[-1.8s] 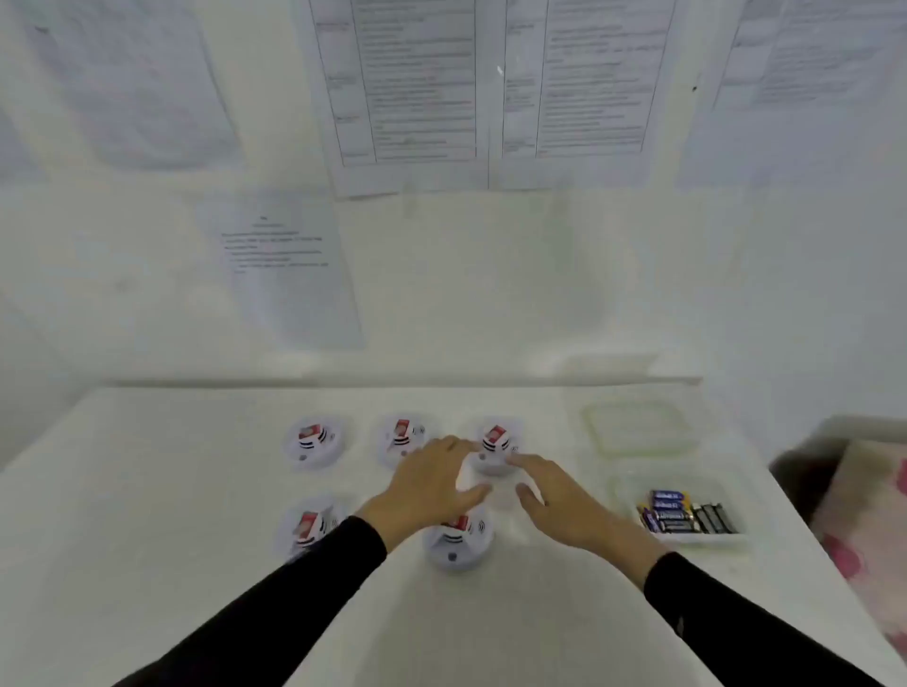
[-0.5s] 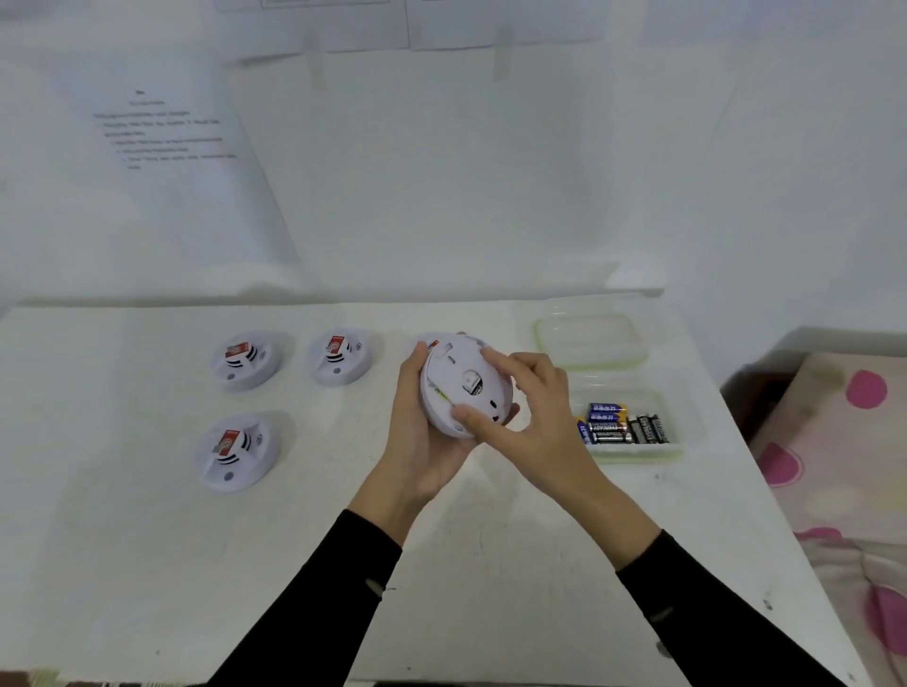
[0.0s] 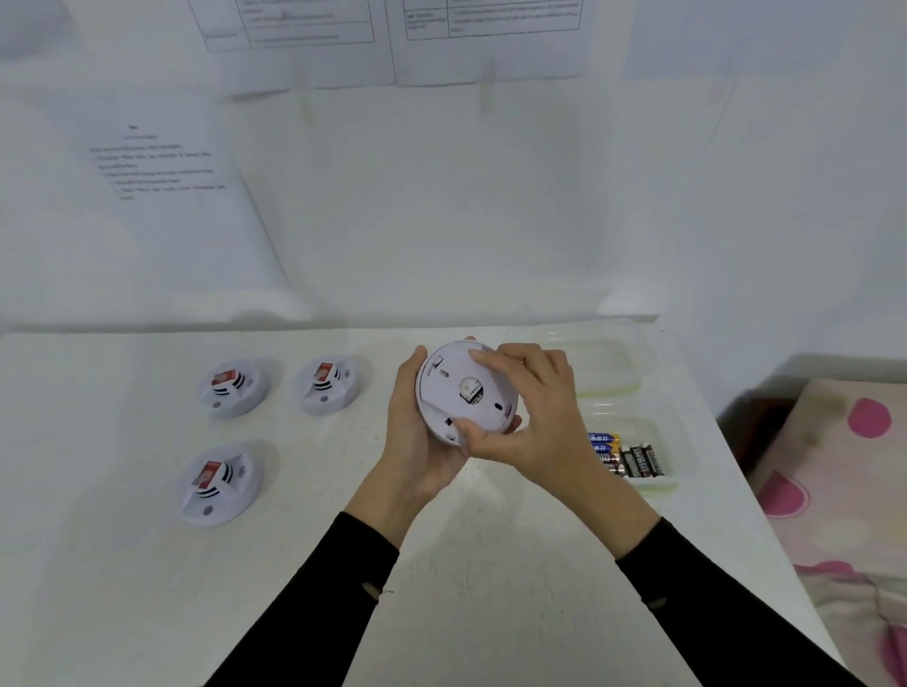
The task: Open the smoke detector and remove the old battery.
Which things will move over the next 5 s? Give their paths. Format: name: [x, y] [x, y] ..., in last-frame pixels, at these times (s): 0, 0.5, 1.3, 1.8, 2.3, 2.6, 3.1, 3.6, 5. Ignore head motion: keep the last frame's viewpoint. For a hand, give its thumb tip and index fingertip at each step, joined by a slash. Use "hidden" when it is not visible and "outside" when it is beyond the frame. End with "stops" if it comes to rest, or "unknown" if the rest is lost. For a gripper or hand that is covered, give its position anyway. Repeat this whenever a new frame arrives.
round white smoke detector: [465, 394] [435, 399] [412, 391] [437, 393] [449, 389] [458, 375] [473, 367] [467, 363] [451, 370]
white detector cover plate: [471, 390] [506, 381] [470, 527] stops
black AA battery: hidden [458, 413] [438, 400] [463, 403] [472, 404] [530, 341] [561, 366] hidden [556, 367]
black AA battery: hidden [447, 406] [425, 396] [452, 398] [461, 395] [469, 382] [482, 376] [477, 373] [562, 334]
left hand: [429, 349]/[485, 353] [401, 365]/[454, 358] [372, 361]/[418, 345] [396, 355]/[437, 341] [403, 355]/[444, 341] [418, 351]/[456, 336] [431, 345]/[471, 331] [426, 344]/[470, 332] [413, 347]/[454, 335]
right hand: [457, 420]/[477, 353] [497, 414]/[510, 350] [477, 471]/[469, 447] [503, 394]/[480, 383] [475, 379]/[493, 383] [540, 326]/[553, 323] [560, 352]/[567, 362] [492, 386]/[497, 341] [569, 320]/[573, 316]

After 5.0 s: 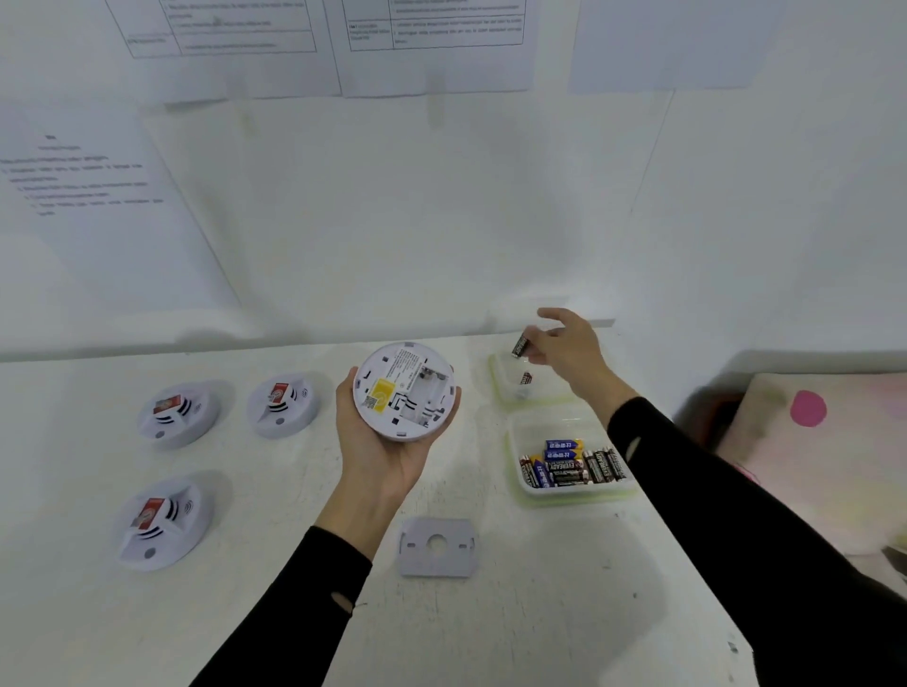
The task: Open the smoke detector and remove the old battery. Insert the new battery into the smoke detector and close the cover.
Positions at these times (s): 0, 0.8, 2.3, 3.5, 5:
round white smoke detector: [405, 391] [381, 403] [344, 497] stops
round white smoke detector: [162, 523] [162, 523] [162, 523] [304, 473] [450, 425]
white detector cover plate: hidden hidden hidden [321, 464] [470, 586]
black AA battery: [522, 344] [525, 378] stops
left hand: [369, 365]/[413, 350] [348, 374]/[393, 370] [218, 495]/[152, 470] [270, 423]/[342, 421] [414, 385]/[449, 372]
right hand: [528, 330]/[532, 324] [443, 448]/[432, 437] [305, 470]/[276, 461] [297, 513]/[310, 433] [501, 406]/[485, 408]

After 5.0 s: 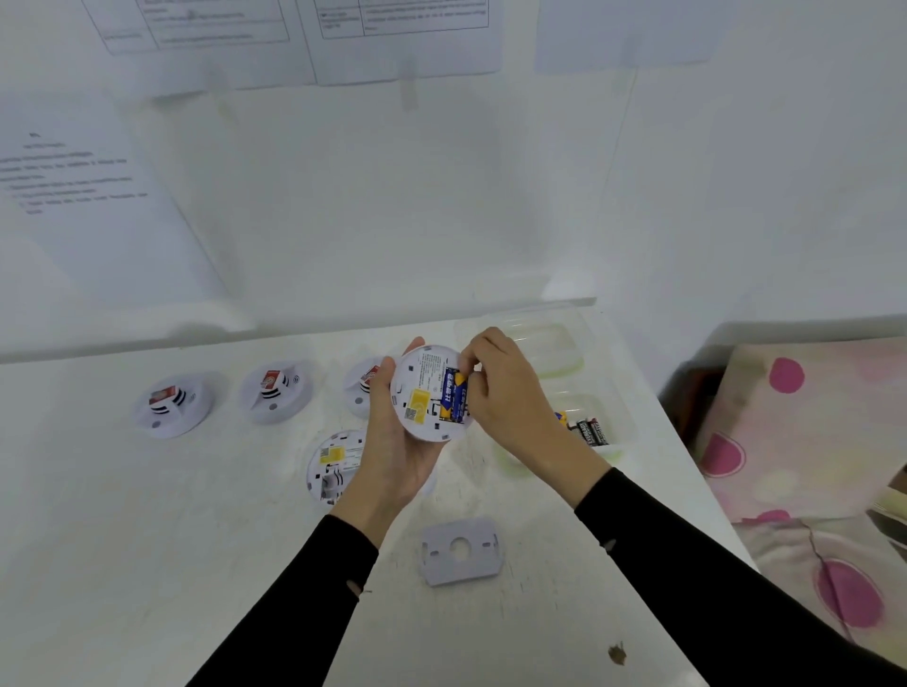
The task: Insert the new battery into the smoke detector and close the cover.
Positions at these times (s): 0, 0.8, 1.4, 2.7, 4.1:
round white smoke detector: [432, 394] [414, 366] [420, 364] [412, 360] [298, 420]
white detector cover plate: [461, 551] [461, 551] [461, 551] [461, 551] [400, 573]
blue and yellow AA battery: [459, 397] [531, 351] hidden [524, 351] [524, 351]
blue and yellow AA battery: [448, 394] [425, 357] [431, 355] [521, 323] [498, 358]
left hand: [397, 358]/[431, 347] [377, 340]/[418, 330] [383, 339]/[426, 326] [376, 332]/[426, 331] [293, 419]/[309, 403]
right hand: [482, 375]/[466, 377] [532, 340]/[532, 343] [445, 372]/[439, 350] [542, 312]/[530, 328] [395, 603]/[377, 541]

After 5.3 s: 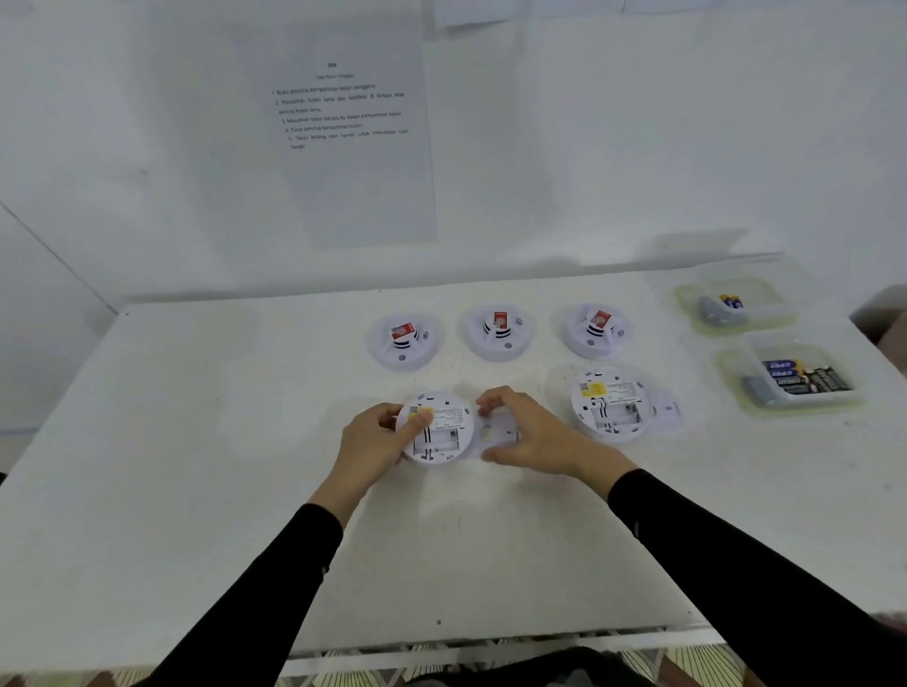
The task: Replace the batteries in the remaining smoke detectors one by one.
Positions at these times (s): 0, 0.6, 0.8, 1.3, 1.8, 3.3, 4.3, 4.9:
round white smoke detector: [405, 340] [405, 340] [410, 310] [647, 287] [747, 314] [737, 305] [708, 293] [730, 290]
white detector cover plate: hidden hidden hidden [638, 287] [729, 314] [732, 463] stops
red AA battery: hidden hidden hidden hidden hidden [758, 305] [728, 292] [767, 285]
left hand: [428, 409]/[417, 415] [447, 338]/[387, 312] [434, 296]/[395, 297] [600, 259]/[647, 262] [695, 279]/[746, 287] [697, 279]/[742, 271] [680, 270]/[707, 269] [692, 266]/[738, 267]
right hand: [483, 455]/[480, 404] [513, 394]/[499, 366] [534, 371]/[521, 349] [655, 308]/[652, 252] [750, 336]/[753, 281] [768, 283]/[769, 291] [764, 259]/[759, 244] [755, 311]/[759, 265]

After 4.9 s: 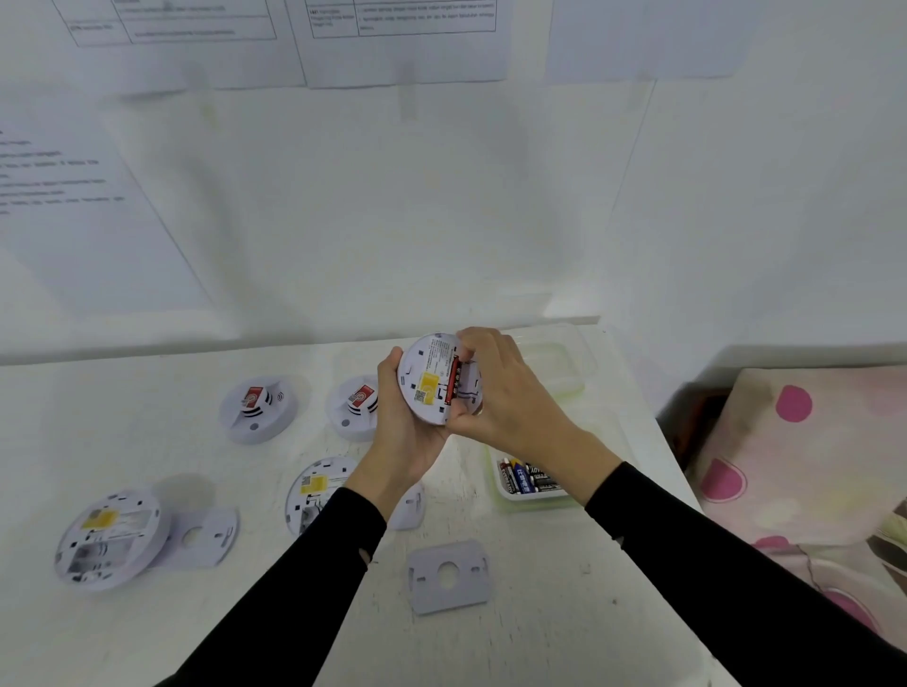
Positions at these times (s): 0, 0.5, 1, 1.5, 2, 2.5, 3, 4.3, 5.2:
round white smoke detector: [439, 380] [421, 372] [402, 378] [362, 385] [286, 400] [55, 398] [63, 425] [107, 423] [107, 423]
round white smoke detector: [256, 408] [256, 408] [256, 408] [256, 408] [256, 408] [256, 408] [256, 408] [233, 390] [386, 403]
white detector cover plate: [449, 577] [449, 577] [449, 577] [449, 577] [414, 572] [165, 450] [152, 429] [178, 424] [178, 424]
red AA battery: [453, 380] [434, 382] [512, 373] [506, 385] hidden hidden hidden hidden hidden
left hand: [404, 351]/[456, 352] [386, 354]/[440, 349] [376, 356]/[421, 345] [320, 359]/[383, 359] [272, 388]/[304, 375] [43, 389]/[70, 379] [36, 405]/[54, 412] [172, 357]/[194, 329] [332, 363]/[388, 356]
right hand: [456, 405]/[459, 355] [472, 401]/[436, 388] [525, 363]/[515, 365] [433, 541]/[423, 507] [408, 606]/[395, 547] [132, 485]/[135, 430] [128, 450]/[136, 413] [173, 433]/[184, 329] [352, 444]/[384, 376]

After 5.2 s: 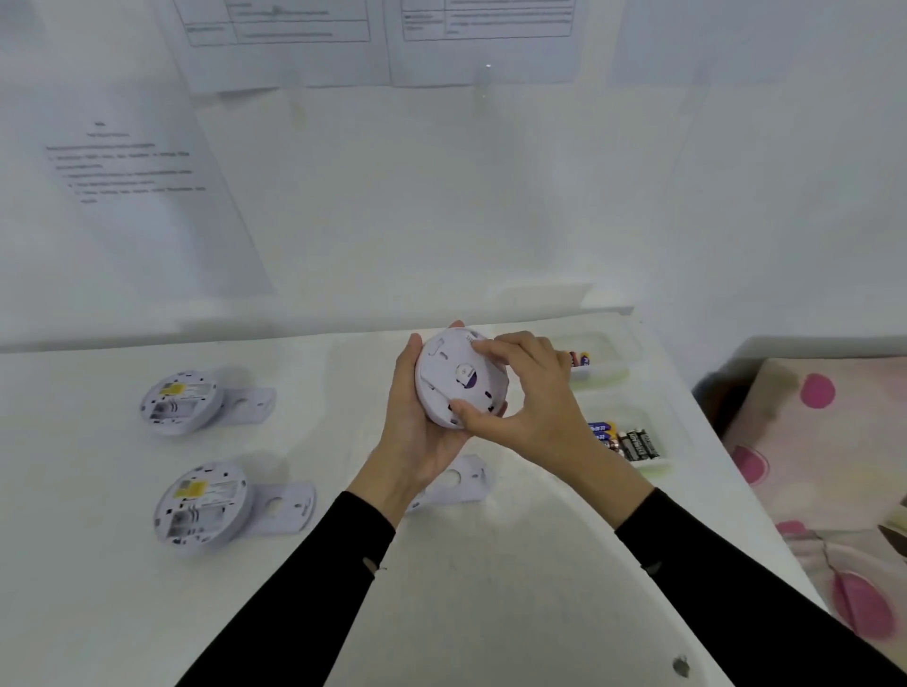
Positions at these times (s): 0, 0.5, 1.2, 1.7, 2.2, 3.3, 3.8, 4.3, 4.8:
round white smoke detector: [459, 378] [486, 380] [476, 383] [493, 374] [479, 366] [503, 362] [493, 350] [481, 354] [470, 353]
white detector cover plate: [466, 375] [529, 385] [529, 541] stops
blue and yellow AA battery: hidden hidden [512, 398] [530, 389] [599, 325] [603, 352] stops
blue and yellow AA battery: hidden hidden [500, 392] [519, 381] [502, 367] [533, 361] [528, 351] [574, 336] [580, 353]
left hand: [424, 337]/[468, 333] [453, 350]/[504, 345] [449, 359]/[491, 344] [469, 345]/[502, 331] [458, 342]/[487, 327] [481, 333]/[513, 322] [470, 327]/[506, 316] [463, 330]/[494, 318] [438, 323]/[488, 327]
right hand: [453, 408]/[472, 349] [527, 423]/[536, 357] [565, 412]/[546, 407] [548, 363]/[542, 369] [603, 310]/[608, 303] [531, 383]/[533, 340] [540, 376]/[511, 356] [586, 321]/[582, 346] [553, 396]/[539, 391]

